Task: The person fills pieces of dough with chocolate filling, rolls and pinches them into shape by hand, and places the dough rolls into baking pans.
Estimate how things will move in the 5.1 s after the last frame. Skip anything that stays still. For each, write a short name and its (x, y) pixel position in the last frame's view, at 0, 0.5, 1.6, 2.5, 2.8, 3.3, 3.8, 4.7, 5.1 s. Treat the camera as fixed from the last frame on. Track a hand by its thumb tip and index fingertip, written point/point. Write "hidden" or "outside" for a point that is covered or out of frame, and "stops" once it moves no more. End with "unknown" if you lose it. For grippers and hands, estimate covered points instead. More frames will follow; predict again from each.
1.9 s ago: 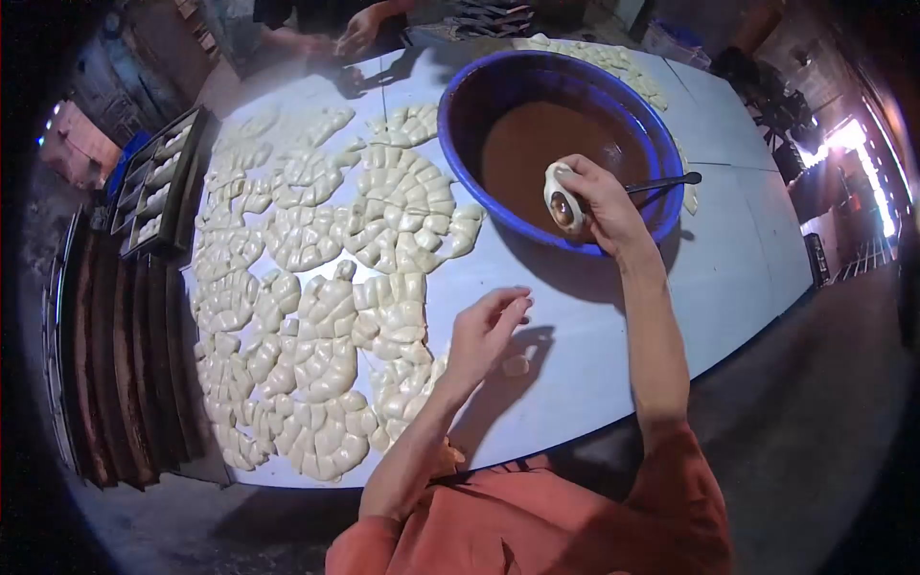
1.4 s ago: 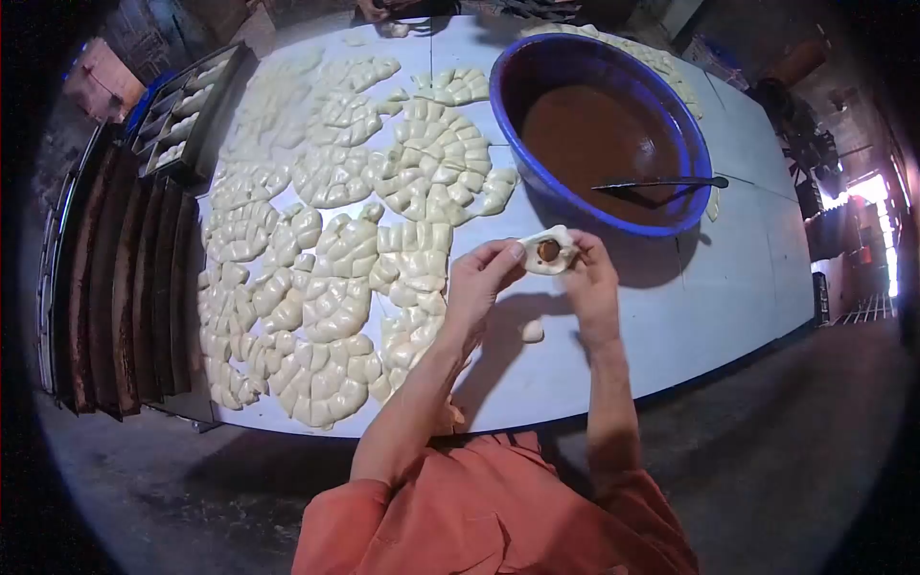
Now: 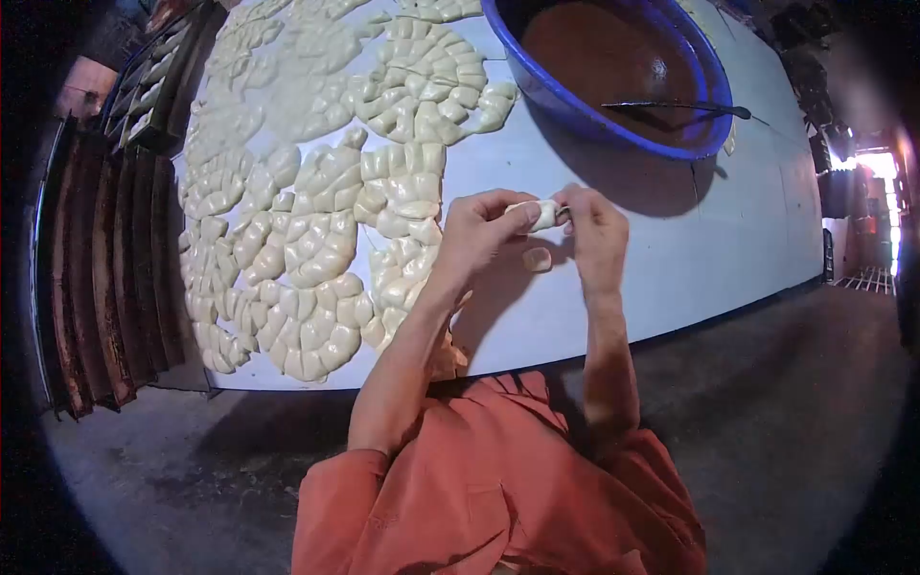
chocolate-filled dough piece: (535, 216) (535, 238) hidden hidden hidden hidden (538, 238) stops
chocolate-filled dough piece: hidden hidden (461, 240) (498, 227) (531, 214) (632, 94) (608, 98) (544, 179) (555, 193)
left hand: (535, 203)/(534, 203) (449, 190)/(434, 173) (457, 267)/(439, 244) (487, 233)/(485, 219) (522, 211)/(468, 147) (563, 211)/(544, 166) (546, 208)/(542, 191) (546, 180)/(544, 165) (555, 188)/(558, 180)
right hand: (569, 191)/(563, 189) (545, 245)/(547, 225) (452, 244)/(450, 235) (502, 227)/(500, 213) (524, 220)/(533, 197) (639, 69)/(634, 72) (596, 86)/(595, 95) (549, 193)/(551, 179) (549, 218)/(558, 189)

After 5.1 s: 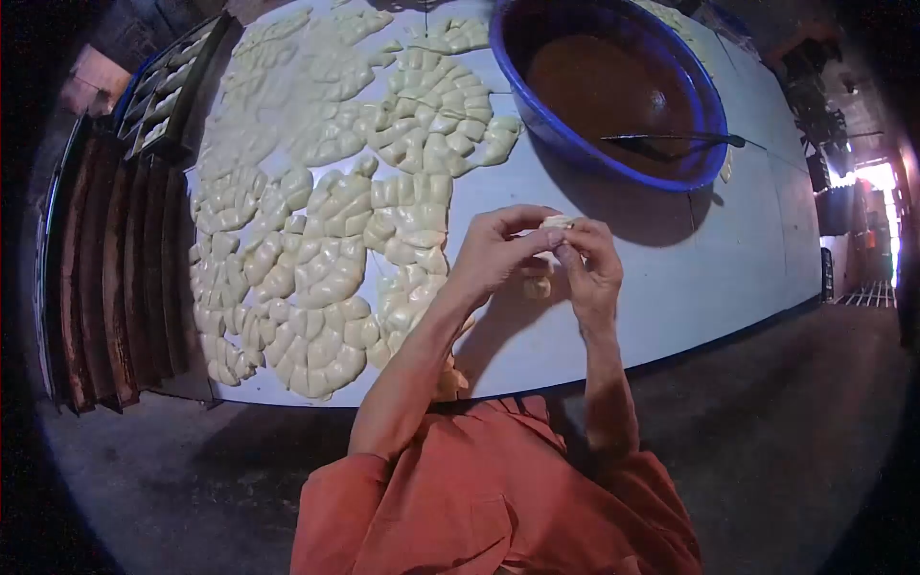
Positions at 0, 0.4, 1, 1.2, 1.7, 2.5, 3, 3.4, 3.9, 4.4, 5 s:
chocolate-filled dough piece: (555, 227) (563, 257) (562, 291) (561, 285) stops
chocolate-filled dough piece: hidden hidden hidden hidden (450, 313) (483, 325) (541, 334) (539, 294) (607, 251) (602, 150) (622, 192)
left hand: (554, 223)/(557, 215) (563, 261)/(572, 240) (499, 240)/(485, 212) (437, 252)/(431, 233) (386, 295)/(379, 277) (447, 343)/(448, 301) (460, 330)/(466, 305) (521, 303)/(517, 295) (635, 256)/(599, 181) (562, 241)/(554, 221) (591, 179)/(615, 185)
right hand: (548, 250)/(558, 223) (577, 244)/(588, 239) (573, 286)/(569, 280) (572, 277)/(571, 270) (470, 315)/(482, 299) (469, 329)/(479, 309) (546, 334)/(533, 315) (541, 293)/(541, 280) (629, 230)/(622, 221) (608, 147)/(605, 149) (646, 158)/(635, 155)

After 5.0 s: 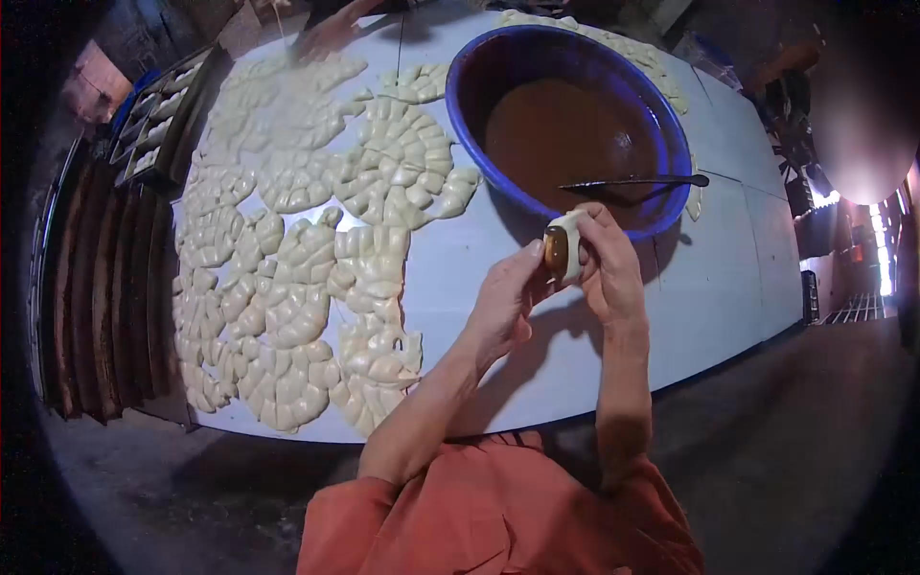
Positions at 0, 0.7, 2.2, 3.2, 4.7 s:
small filled dough roll: (488, 337) (488, 337) (498, 335) hidden (478, 376)
chocolate-filled dough piece: (491, 317) (491, 317) (498, 319) hidden (473, 359)
chocolate-filled dough piece: (519, 333) (519, 333) (517, 334) hidden (503, 372)
chocolate-filled dough piece: (562, 247) (519, 290) (515, 318) hidden (500, 355)
chocolate-filled dough piece: hidden (386, 311) (386, 311) (387, 302) (482, 298)
left hand: (529, 237)/(557, 240) (506, 258)/(511, 256) (493, 338)/(499, 302) (348, 304)/(351, 285) (470, 316)/(460, 288)
right hand: (585, 213)/(576, 210) (517, 283)/(517, 262) (513, 343)/(515, 306) (407, 287)/(409, 292) (488, 292)/(493, 279)

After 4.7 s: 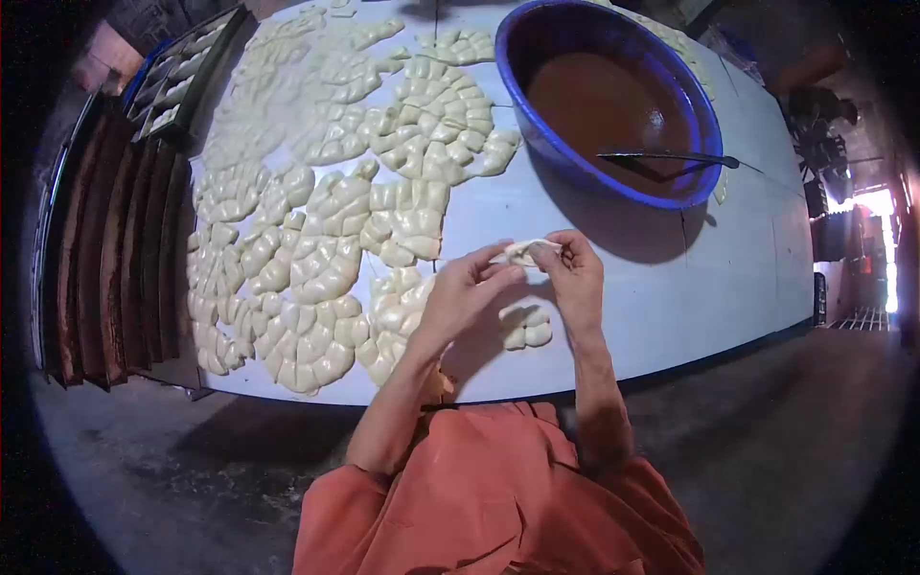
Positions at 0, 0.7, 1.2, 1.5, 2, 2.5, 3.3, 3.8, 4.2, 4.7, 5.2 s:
chocolate-filled dough piece: (529, 253) (624, 157) (605, 166) (615, 182) (558, 230) (570, 246) (578, 309) (561, 326) (554, 328) (545, 330) (536, 332)
left hand: (517, 270)/(504, 243) (580, 254)/(574, 221) (569, 248)/(564, 233) (587, 195)/(598, 193) (554, 243)/(551, 226) (568, 245)/(567, 239) (562, 297)/(555, 294) (544, 345)/(560, 297) (415, 324)/(406, 308) (395, 344)/(387, 321) (387, 329)/(378, 317)
right hand: (534, 247)/(539, 235) (622, 140)/(615, 142) (588, 148)/(590, 155) (626, 143)/(615, 145) (562, 247)/(562, 232) (564, 268)/(570, 241) (580, 318)/(585, 293) (567, 325)/(572, 301) (453, 313)/(447, 278) (452, 320)/(451, 297) (421, 287)/(433, 272)

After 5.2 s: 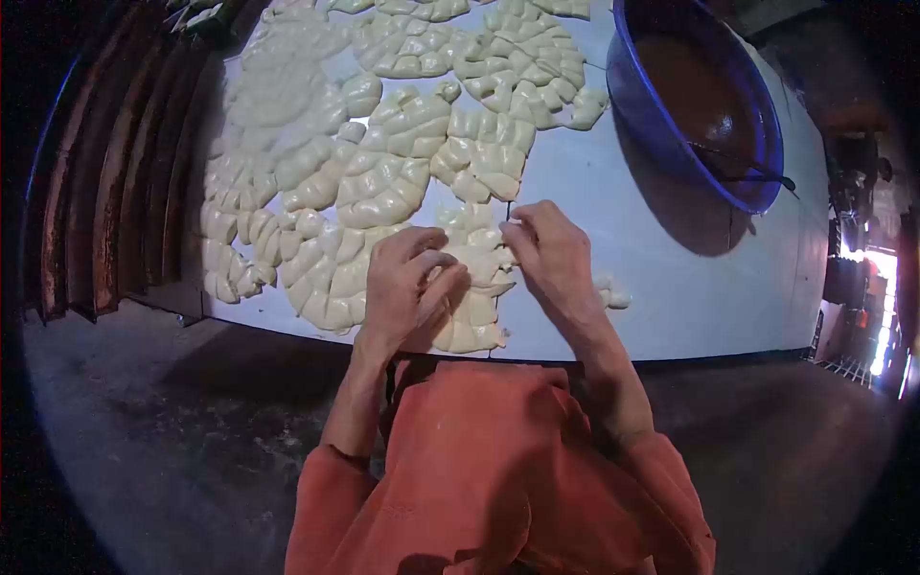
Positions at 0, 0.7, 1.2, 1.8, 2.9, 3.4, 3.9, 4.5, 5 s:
chocolate-filled dough piece: (464, 218) (483, 228) (500, 230) (511, 222) (569, 223) (576, 215) (673, 234) (685, 152) (714, 178)
left hand: (458, 269)/(450, 254) (457, 229)/(449, 211) (457, 232)/(451, 220) (464, 226)/(459, 218) (498, 230)/(499, 214) (578, 229)/(561, 212) (711, 256)/(677, 171) (638, 220)/(632, 203) (698, 174)/(706, 188)
right hand: (505, 229)/(518, 215) (485, 237)/(492, 209) (523, 209)/(510, 204) (508, 205)/(510, 207) (552, 236)/(550, 223) (585, 212)/(578, 196) (711, 226)/(706, 208) (698, 148)/(691, 150) (737, 147)/(727, 145)

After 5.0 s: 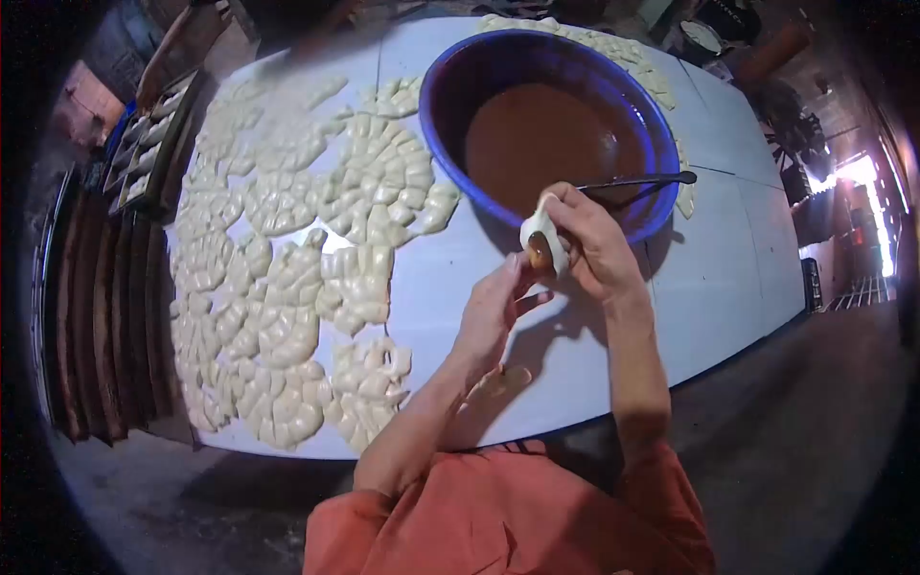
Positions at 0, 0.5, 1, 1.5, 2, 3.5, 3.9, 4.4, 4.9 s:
chocolate-filled dough piece: (543, 240) (474, 302) (473, 324) (497, 343) (507, 357) (480, 372) hidden hidden hidden
pale dough piece: hidden hidden (389, 359) (389, 359) (389, 359) (375, 354) (372, 358) (386, 372) (407, 344)
left hand: (511, 250)/(541, 252) (473, 305)/(474, 291) (471, 301)/(473, 294) (495, 331)/(513, 314) (495, 335)/(498, 326) (370, 362)/(362, 347) (375, 365)/(367, 355) (377, 363)/(374, 352) (410, 361)/(406, 332)
right hand: (551, 197)/(544, 199) (484, 321)/(485, 293) (480, 344)/(476, 306) (503, 317)/(517, 314) (518, 359)/(520, 342) (370, 350)/(381, 338) (372, 360)/(369, 344) (384, 371)/(388, 363) (412, 337)/(411, 319)

